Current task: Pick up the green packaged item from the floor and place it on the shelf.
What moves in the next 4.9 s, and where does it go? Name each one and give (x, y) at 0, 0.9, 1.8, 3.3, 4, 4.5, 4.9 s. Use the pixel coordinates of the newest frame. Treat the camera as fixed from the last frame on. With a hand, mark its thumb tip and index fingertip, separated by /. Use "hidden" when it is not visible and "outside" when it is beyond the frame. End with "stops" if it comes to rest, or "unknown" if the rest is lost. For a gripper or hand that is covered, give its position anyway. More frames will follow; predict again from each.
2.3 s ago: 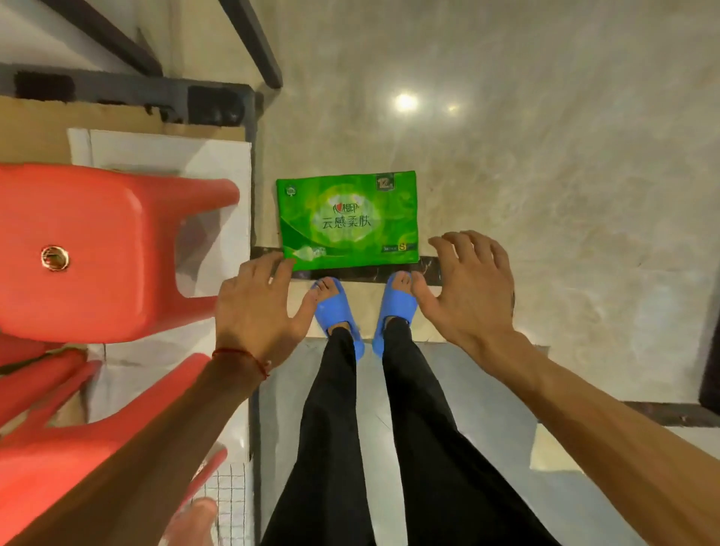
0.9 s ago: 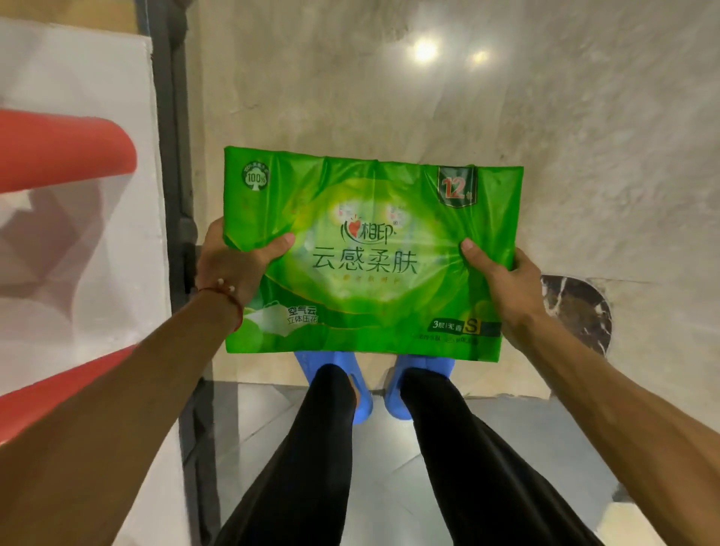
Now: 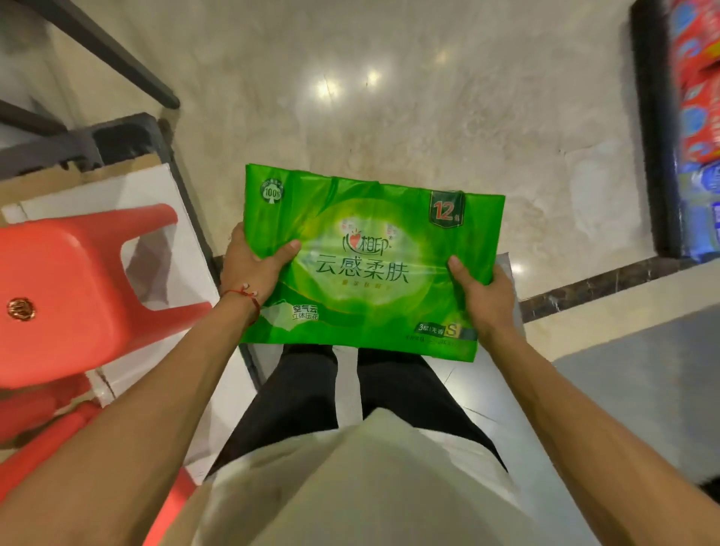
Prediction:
green tissue pack: (369, 263) (598, 540) outside outside outside outside outside
left hand: (298, 242)/(262, 224) (601, 497)/(571, 417) outside outside outside outside outside
right hand: (452, 254)/(462, 255) outside outside outside outside outside outside

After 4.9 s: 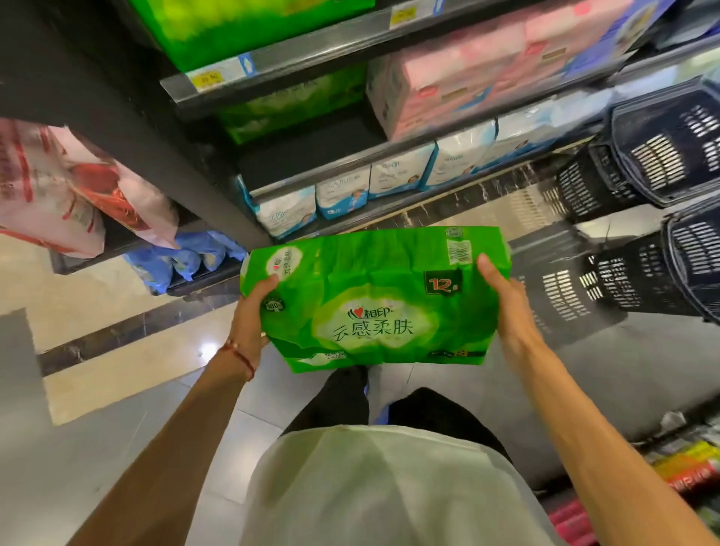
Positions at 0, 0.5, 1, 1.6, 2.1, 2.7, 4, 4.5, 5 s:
green tissue pack: (377, 297) (396, 292) (391, 263) (358, 242) (361, 230) (367, 201) (330, 153) (324, 142) (315, 128)
left hand: (277, 281)/(281, 280) (305, 298)/(294, 290) (326, 271)/(313, 267) (310, 250)/(300, 247) (307, 244)/(296, 237) (297, 224)/(270, 206) (254, 167)/(241, 159) (254, 157)/(226, 146) (258, 152)/(222, 153)
right hand: (488, 256)/(485, 264) (483, 263)/(471, 259) (453, 235)/(453, 230) (398, 224)/(400, 220) (412, 210)/(410, 201) (432, 183)/(429, 169) (394, 137)/(392, 122) (376, 135)/(391, 106) (368, 125)/(400, 93)

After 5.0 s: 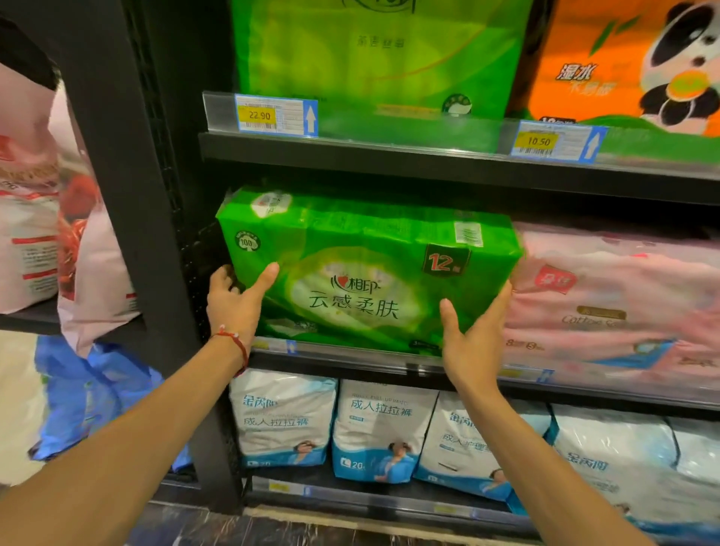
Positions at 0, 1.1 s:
left hand: (277, 267)/(241, 261) (304, 274)/(247, 266)
right hand: (446, 298)/(508, 277) (426, 299)/(483, 275)

